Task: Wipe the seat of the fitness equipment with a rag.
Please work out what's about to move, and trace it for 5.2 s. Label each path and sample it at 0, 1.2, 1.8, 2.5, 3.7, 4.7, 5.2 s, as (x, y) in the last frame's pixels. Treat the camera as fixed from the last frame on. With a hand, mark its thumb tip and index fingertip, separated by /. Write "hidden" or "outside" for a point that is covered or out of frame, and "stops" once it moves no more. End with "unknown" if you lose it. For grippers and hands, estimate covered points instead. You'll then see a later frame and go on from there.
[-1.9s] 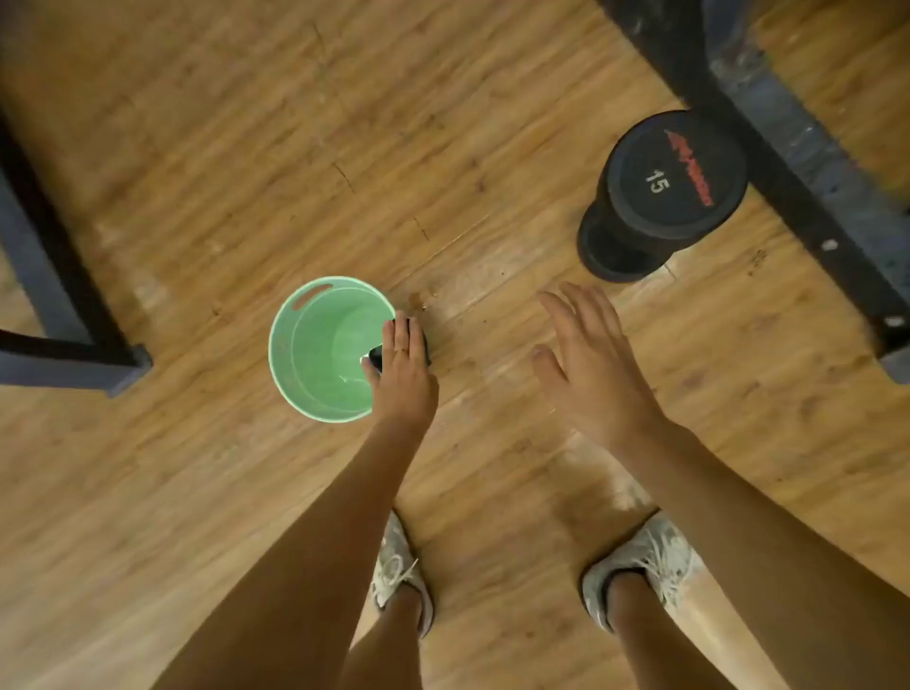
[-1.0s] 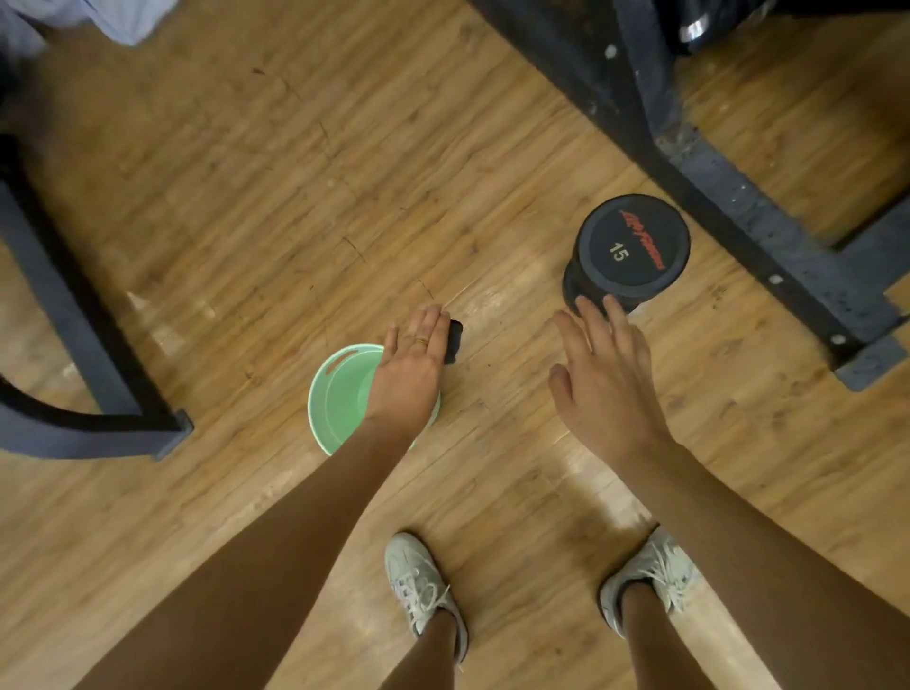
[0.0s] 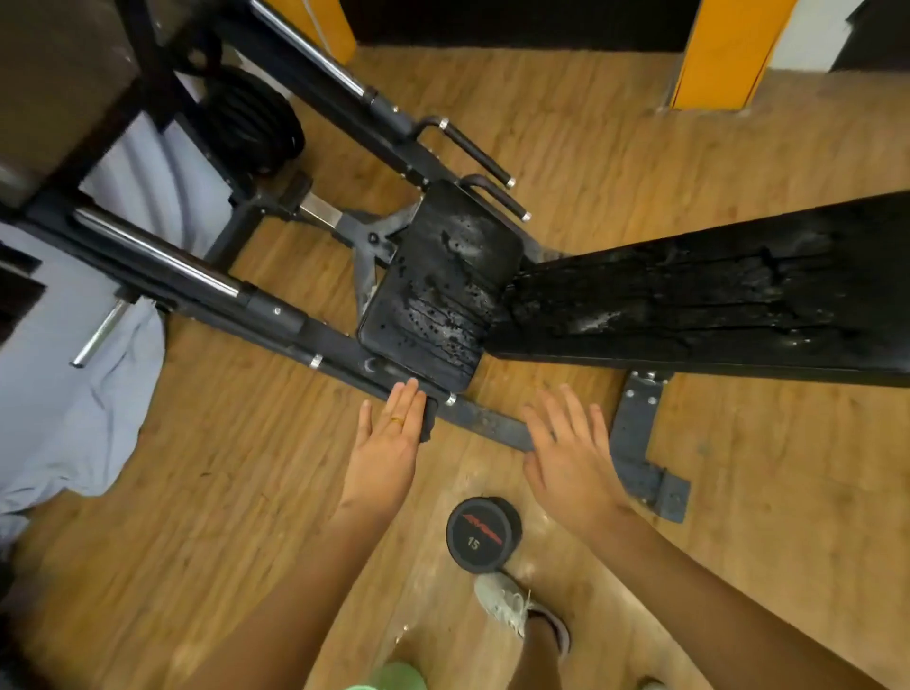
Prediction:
dark gray rag with purple trim: (425, 418) hidden hidden (406, 262) (406, 253) (403, 260) (403, 253)
left hand: (385, 437)/(414, 380) (350, 278)/(372, 242) (395, 266)/(419, 246) (402, 267)/(412, 248) (416, 259)/(409, 238) (404, 265)/(408, 246) (404, 263)/(410, 243)
right hand: (534, 458)/(530, 412) (425, 276)/(434, 248) (458, 284)/(474, 277) (455, 285)/(471, 278) (455, 298)/(468, 283) stops

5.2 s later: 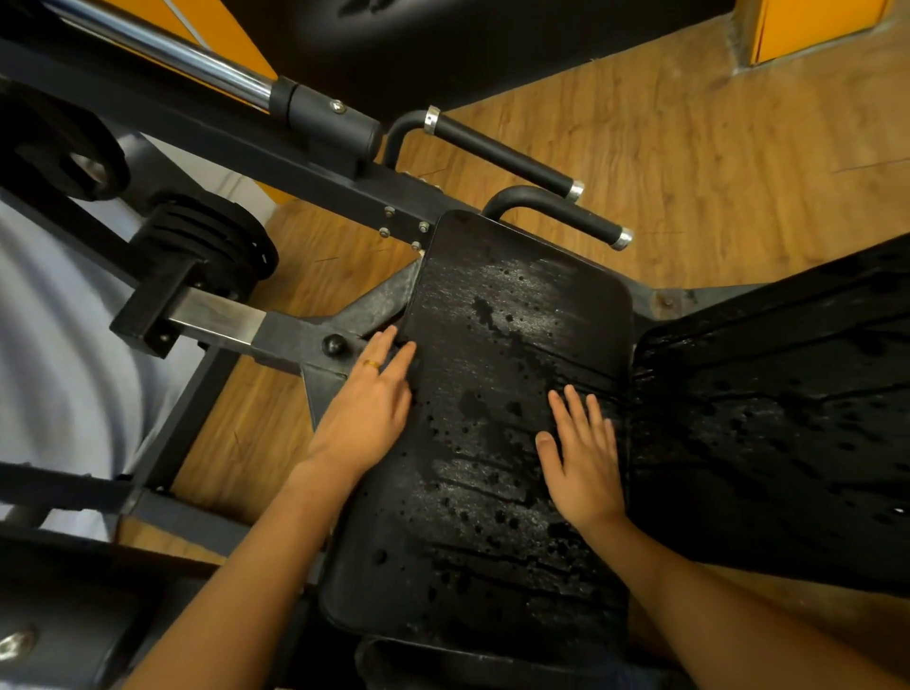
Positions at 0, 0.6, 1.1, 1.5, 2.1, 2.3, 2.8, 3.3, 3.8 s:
dark gray rag with purple trim: (399, 361) (395, 341) (415, 274) (434, 233) (450, 215) (445, 226) (418, 295) (399, 368) (373, 442)
left hand: (406, 384)/(409, 337) (410, 359)/(407, 317) (430, 283)/(425, 251) (442, 244)/(440, 216) (451, 221)/(449, 198) (444, 237)/(442, 209) (421, 310)/(420, 274) (401, 378)/(399, 334) (376, 456)/(372, 404)

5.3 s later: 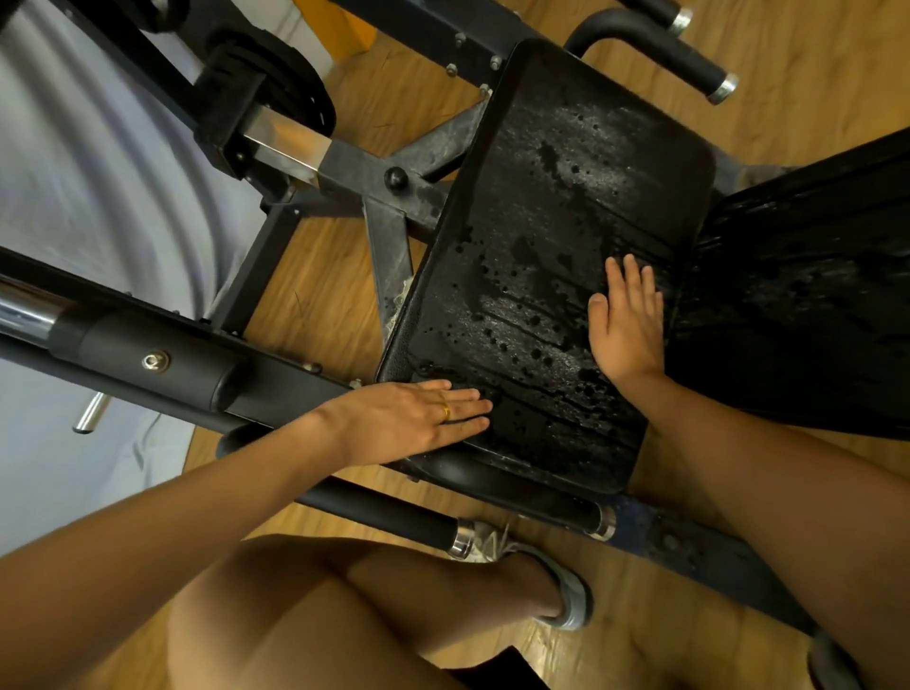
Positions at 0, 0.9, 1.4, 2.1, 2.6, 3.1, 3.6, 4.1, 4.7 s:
dark gray rag with purple trim: hidden hidden hidden (546, 448) (425, 376) (428, 350) (418, 312) (430, 299) (458, 228)
left hand: (427, 418)/(486, 410) (468, 415)/(517, 416) (574, 444)/(622, 449) (538, 432)/(587, 432) (389, 386)/(449, 342) (426, 368)/(431, 302) (419, 323)/(410, 270) (430, 307)/(423, 252) (459, 231)/(452, 181)

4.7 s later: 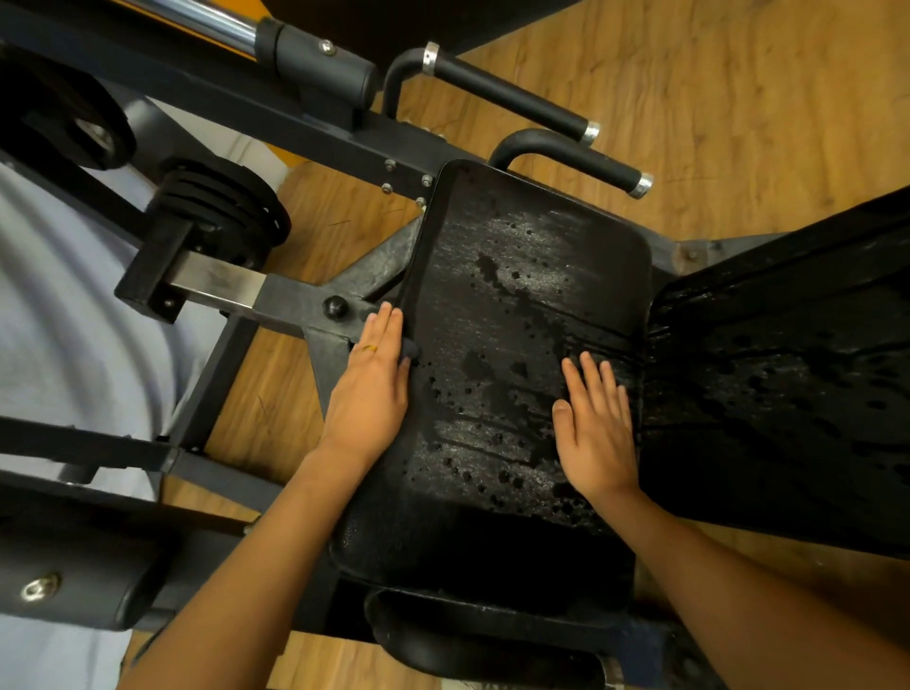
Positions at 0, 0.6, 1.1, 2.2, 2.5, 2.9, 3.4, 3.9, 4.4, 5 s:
dark gray rag with purple trim: (404, 350) (425, 277) (440, 229) (449, 197) (443, 188) (443, 188) (442, 197) (432, 161) (450, 177) (460, 169)
left hand: (405, 356)/(391, 307) (424, 280)/(415, 235) (436, 231)/(429, 191) (473, 187)/(444, 127) (445, 321)/(422, 278) stops
right hand: (564, 400)/(570, 362) (565, 403)/(570, 364) (565, 401)/(570, 363) (565, 402)/(570, 363) (564, 402)/(567, 364) (486, 221)/(480, 195) (436, 225)/(431, 175) (426, 170)/(424, 130) (439, 180)/(436, 138) (455, 173)/(452, 144)

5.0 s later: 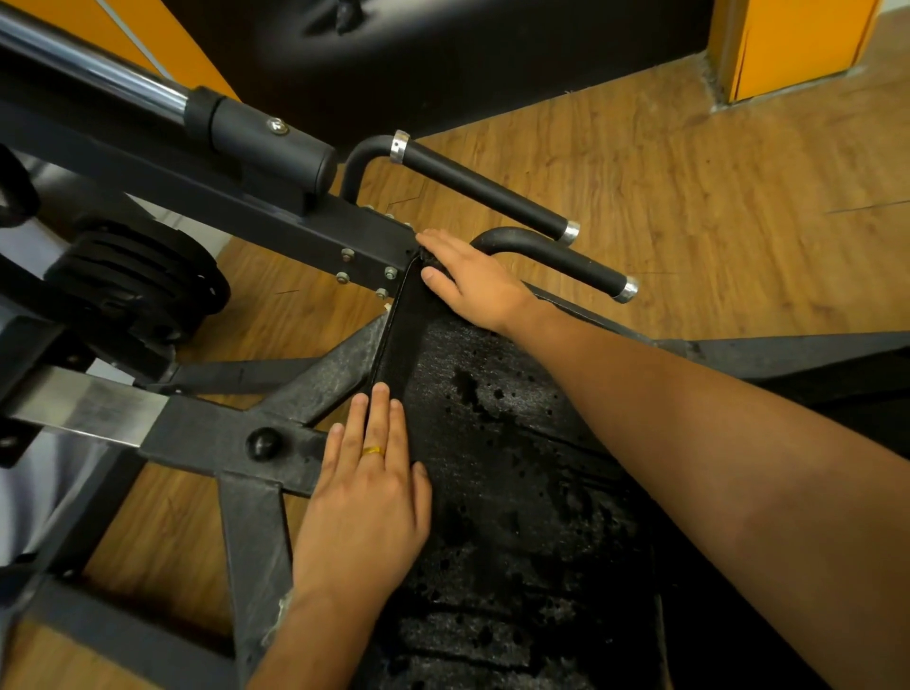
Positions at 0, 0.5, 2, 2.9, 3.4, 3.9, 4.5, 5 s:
dark gray rag with purple trim: (431, 265) (487, 286) (601, 361) (606, 437) (608, 530) outside outside outside
right hand: (426, 271)/(422, 237) (489, 298)/(482, 268) (599, 380)/(611, 348) (598, 485)/(608, 442) (599, 600)/(609, 541) outside outside outside/(619, 678)

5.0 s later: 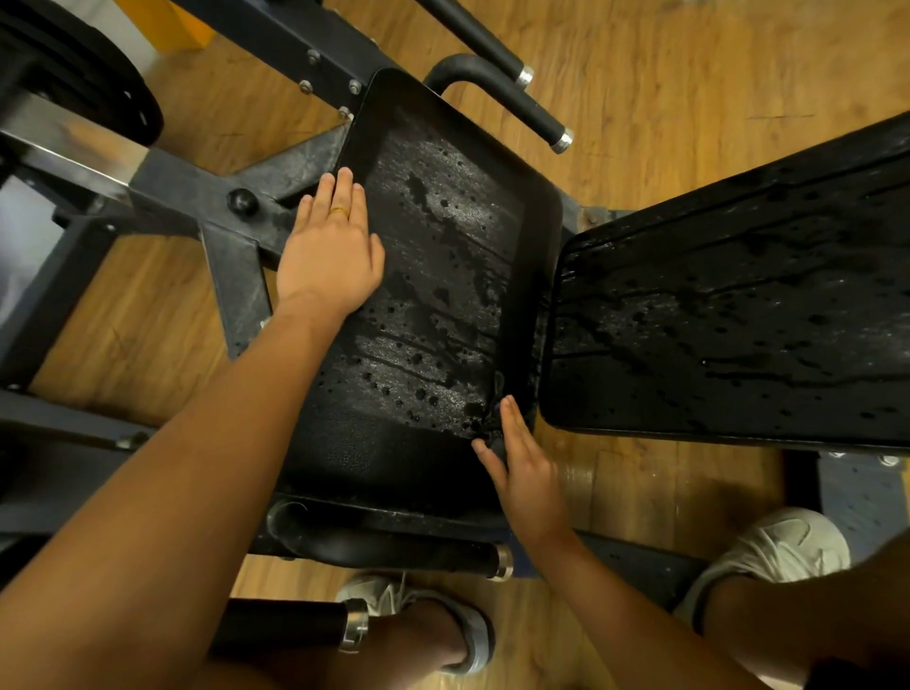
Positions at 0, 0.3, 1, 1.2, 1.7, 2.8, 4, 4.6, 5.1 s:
dark gray rag with purple trim: (496, 424) (486, 415) (489, 423) (506, 401) (496, 390) (504, 330) (532, 198) (518, 264) (490, 387)
right hand: (479, 439)/(505, 398) (471, 423)/(496, 380) (479, 426)/(492, 384) (500, 399)/(521, 375) (492, 387)/(510, 357) (501, 333)/(519, 308) (531, 206)/(550, 186) (518, 265)/(532, 246) (488, 390)/(511, 361)

